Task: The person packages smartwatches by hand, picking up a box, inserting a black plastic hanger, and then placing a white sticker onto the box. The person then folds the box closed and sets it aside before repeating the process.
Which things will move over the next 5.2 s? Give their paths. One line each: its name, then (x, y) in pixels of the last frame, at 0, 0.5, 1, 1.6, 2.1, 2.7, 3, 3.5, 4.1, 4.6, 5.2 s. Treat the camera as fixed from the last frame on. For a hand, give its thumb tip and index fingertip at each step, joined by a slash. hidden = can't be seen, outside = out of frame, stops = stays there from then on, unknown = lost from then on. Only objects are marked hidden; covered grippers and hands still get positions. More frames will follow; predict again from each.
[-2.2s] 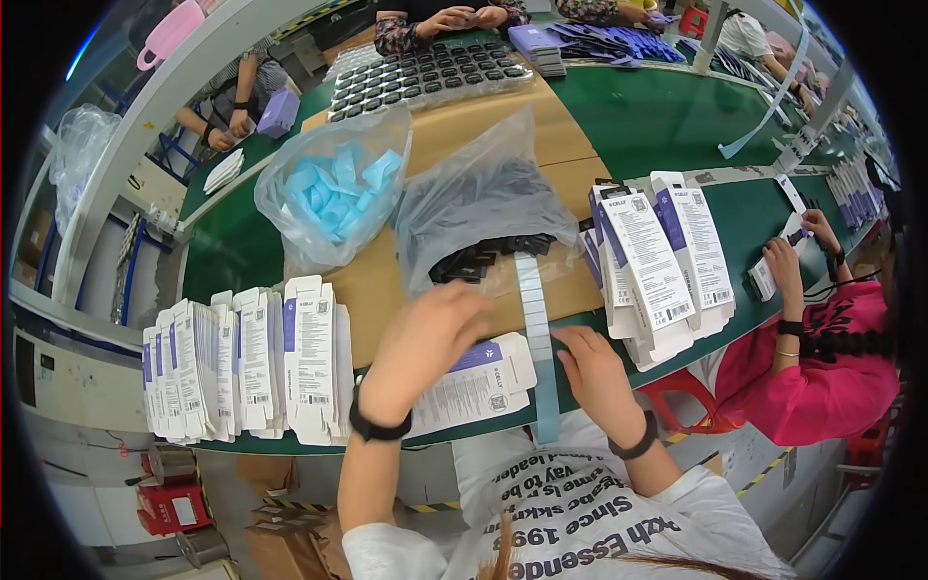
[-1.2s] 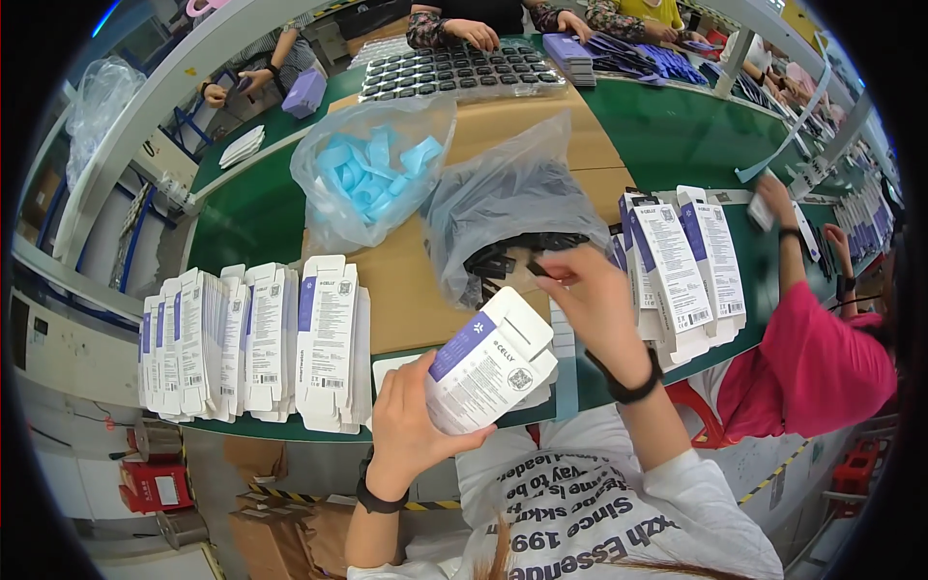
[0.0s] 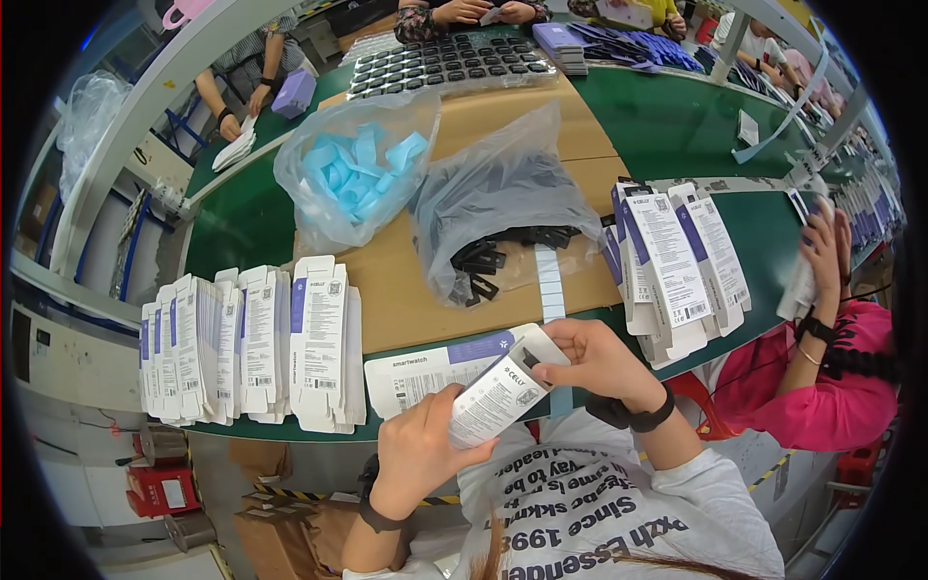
white and purple smartwatch box: (502, 390) (509, 401) (506, 420) (471, 433) (480, 430) (484, 421) (484, 422) (481, 422) (487, 423) (508, 429) (525, 429)
black plastic hanger: (529, 358) (539, 371) (532, 393) (480, 398) (491, 397) (495, 382) (496, 382) (493, 382) (499, 382) (534, 386) (539, 388)
blue strip of white stickers: (552, 304) (552, 304) (552, 304) (552, 321) (551, 319) (557, 324) (553, 323) (552, 323) (562, 322) stops
small white sticker: hidden hidden hidden hidden hidden hidden hidden hidden (554, 349) (554, 388) (540, 383)
left hand: (490, 440)/(456, 389) (502, 445)/(466, 401) (502, 458)/(466, 429) (499, 457)/(462, 427) (507, 460)/(471, 424) (504, 447)/(471, 420) (506, 449)/(471, 422) (501, 452)/(466, 423) (506, 452)/(469, 421) (522, 449)/(477, 440) (525, 454)/(494, 439)
right hand: (535, 376)/(523, 346) (544, 385)/(530, 354) (564, 371)/(563, 348) (561, 358)/(555, 333) (559, 351)/(557, 335) (570, 374)/(573, 366) (571, 383)/(567, 374) (563, 379)/(564, 361) (574, 376)/(578, 371) (567, 390)/(570, 379) (551, 387)/(557, 366)

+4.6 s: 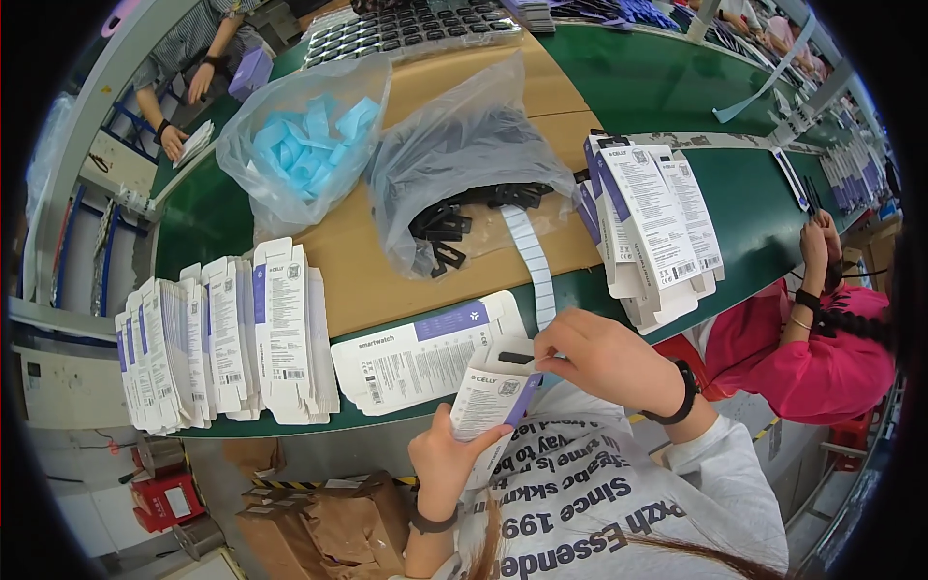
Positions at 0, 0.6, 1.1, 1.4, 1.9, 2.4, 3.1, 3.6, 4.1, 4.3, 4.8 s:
white and purple smartwatch box: (490, 406) (506, 406) (522, 414) (532, 428) (537, 438) (541, 440) (541, 443) (546, 432) (647, 208) (660, 202) (665, 200)
black plastic hanger: (515, 358) (519, 361) (511, 351) (508, 375) (514, 378) (521, 381) (523, 390) (527, 376) (601, 105) hidden hidden
small white sticker: (534, 361) (519, 356) (509, 352) (506, 375) hidden hidden hidden hidden hidden hidden hidden
left hand: (507, 426)/(459, 419) (510, 432)/(476, 418) (517, 419)/(477, 379) (511, 421)/(492, 387) (507, 414)/(501, 406) (508, 403)/(505, 394) (512, 432)/(505, 405) (523, 432)/(515, 388) (652, 204)/(589, 145) (647, 227)/(598, 167) (449, 400)/(419, 316)
right hand: (548, 362)/(551, 351) (531, 361)/(536, 337) (544, 396)/(541, 329) (551, 403)/(536, 377) (555, 399)/(550, 382) (558, 388)/(546, 374) (556, 413)/(548, 397) (564, 417)/(552, 393) (689, 332)/(717, 262) (675, 315)/(691, 260) (463, 267)/(455, 250)

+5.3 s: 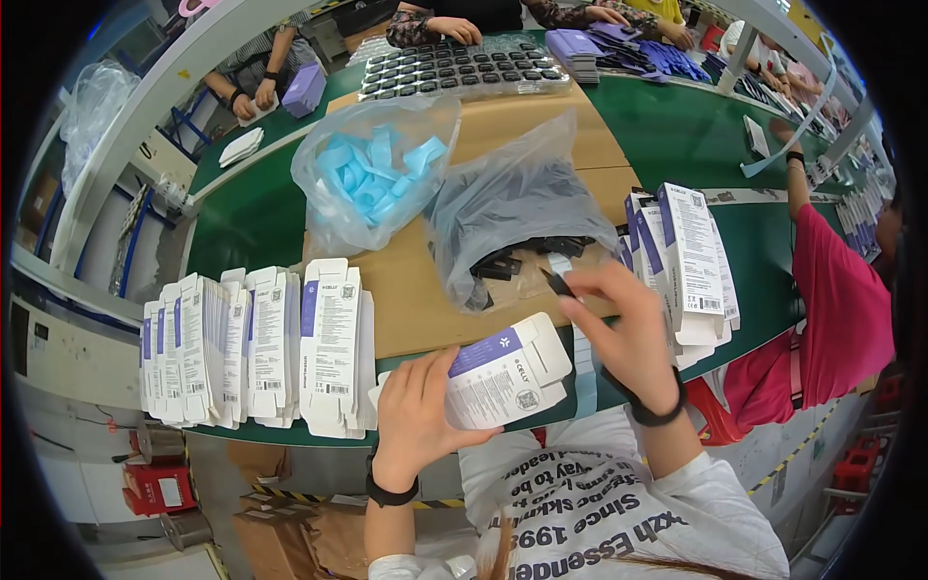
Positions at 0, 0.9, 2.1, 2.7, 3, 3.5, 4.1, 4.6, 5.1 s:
white and purple smartwatch box: (490, 380) (521, 385) (526, 411) (497, 431) (503, 431) (500, 434) (504, 435) (510, 425) (529, 425)
black plastic hanger: (558, 284) (549, 358) (556, 391) (515, 400) (523, 403) (516, 404) (520, 407) (531, 394) (553, 395)
blue strip of white stickers: (583, 348) (583, 348) (583, 348) (577, 331) stops
small white sticker: hidden hidden hidden hidden hidden hidden (575, 350) (583, 369) (566, 370)
left hand: (489, 423)/(455, 353) (513, 425)/(470, 385) (518, 443)/(469, 423) (509, 452)/(465, 434) (515, 454)/(470, 435) (513, 456)/(467, 436) (515, 458)/(471, 436) (517, 449)/(470, 434) (541, 450)/(487, 453)
right hand: (561, 310)/(565, 290) (561, 365)/(563, 337) (578, 387)/(571, 357) (583, 373)/(580, 353) (581, 372)/(577, 354) (581, 367)/(579, 348) (583, 353)/(587, 341) (593, 384)/(605, 376) (564, 402)/(574, 392)

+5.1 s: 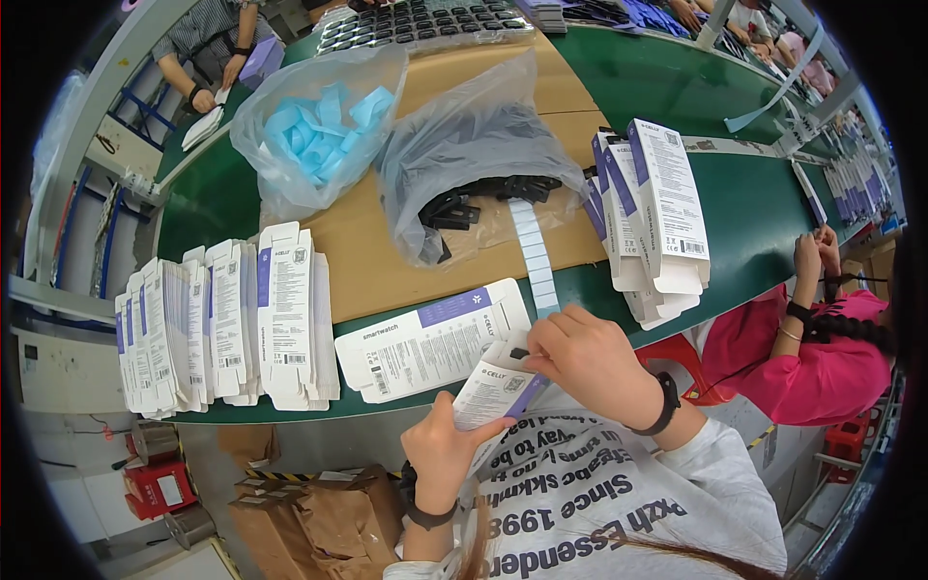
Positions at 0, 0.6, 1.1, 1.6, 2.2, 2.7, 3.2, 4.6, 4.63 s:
white and purple smartwatch box: (494, 389) (510, 385) (551, 409) (569, 417) (566, 415) (567, 417) (564, 424) (680, 195) (680, 195)
black plastic hanger: (521, 354) (507, 328) (534, 359) (562, 356) (554, 351) (554, 353) (550, 372) hidden hidden
small white sticker: (534, 326) (509, 328) (536, 357) hidden hidden hidden hidden hidden hidden
left hand: (513, 415)/(455, 420) (526, 402)/(491, 384) (535, 407)/(517, 366) (541, 389)/(544, 372) (534, 375)/(528, 363) (530, 373)/(526, 366) (534, 415)/(529, 393) (467, 385)/(442, 305) (457, 388)/(430, 303)
right hand: (533, 362)/(542, 349) (535, 359)/(540, 306) (567, 395)/(556, 350) (588, 377)/(584, 359) (581, 365)/(573, 352) (578, 364)/(577, 357) (583, 394)/(577, 380) (650, 306)/(648, 233) (600, 345)/(585, 275)

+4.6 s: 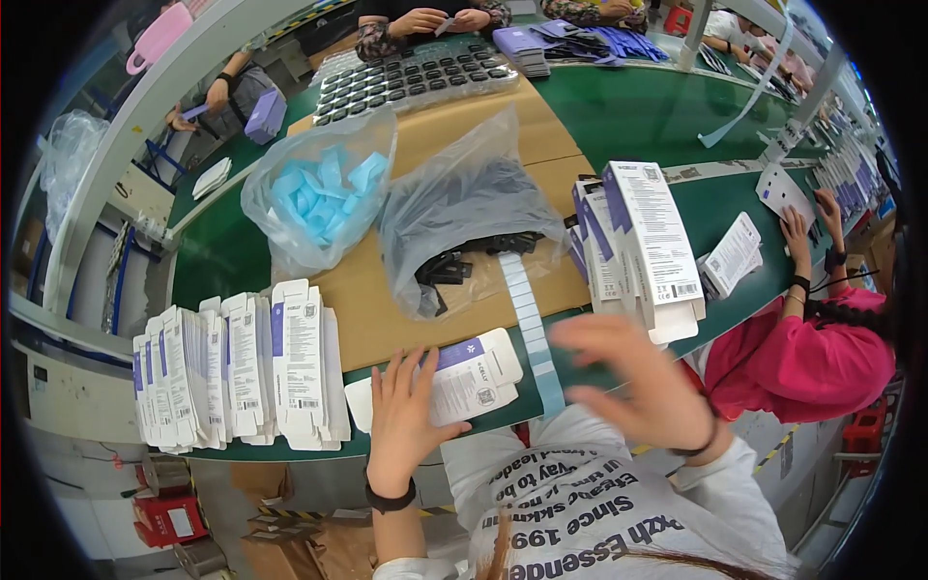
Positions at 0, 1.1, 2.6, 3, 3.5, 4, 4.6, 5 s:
white and purple smartwatch box: (445, 383) (451, 390) (484, 399) (490, 405) (442, 429) (450, 433) (491, 452) (490, 452)
black plastic hanger: hidden (487, 355) (513, 370) (519, 373) (459, 391) (467, 397) (499, 425) (498, 424)
left hand: (460, 427)/(432, 351) (462, 432)/(414, 389) (482, 436)/(441, 395) (491, 442)/(449, 405) (466, 446)/(414, 426) (475, 451)/(424, 431) (511, 484)/(478, 430) (511, 482)/(474, 429)
right hand: (579, 387)/(561, 326) (499, 368)/(504, 357) (523, 391)/(498, 353) (524, 379)/(501, 350) (558, 372)/(548, 353) (554, 373)/(553, 358) (563, 414)/(559, 399) (562, 414)/(561, 403)

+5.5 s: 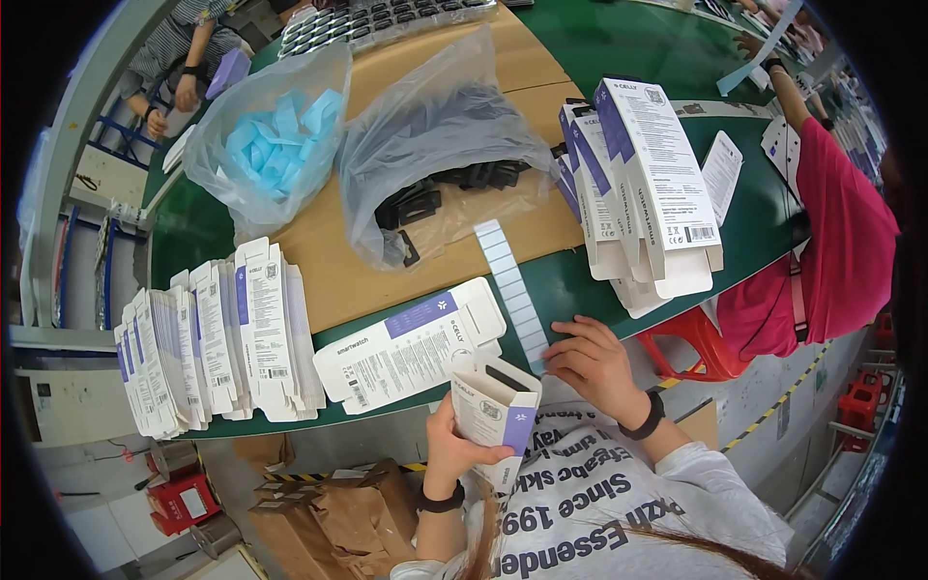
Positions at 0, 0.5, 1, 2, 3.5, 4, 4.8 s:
white and purple smartwatch box: (493, 415) (484, 408) (485, 404) (521, 385) (521, 375) (519, 373) (484, 390)
black plastic hanger: (508, 378) (491, 367) (486, 354) hidden (524, 312) (518, 311) (459, 341)
blue strip of white stickers: (515, 297) (526, 285) (524, 295) (500, 269) (519, 268) (523, 258) (531, 305)
small white sticker: hidden hidden hidden hidden (532, 311) (528, 310) (461, 341)
left hand: (515, 447)/(480, 383) (512, 441)/(480, 371) (511, 427)/(479, 383) (530, 405)/(524, 354) (530, 372)/(509, 352) (531, 371)/(509, 351) (494, 400)/(456, 376)
right hand: (554, 372)/(553, 362) (547, 373)/(547, 360) (555, 375)/(553, 365) (553, 377)/(550, 357) (551, 321)/(553, 313) (531, 300)/(535, 280) (551, 345)/(537, 320)

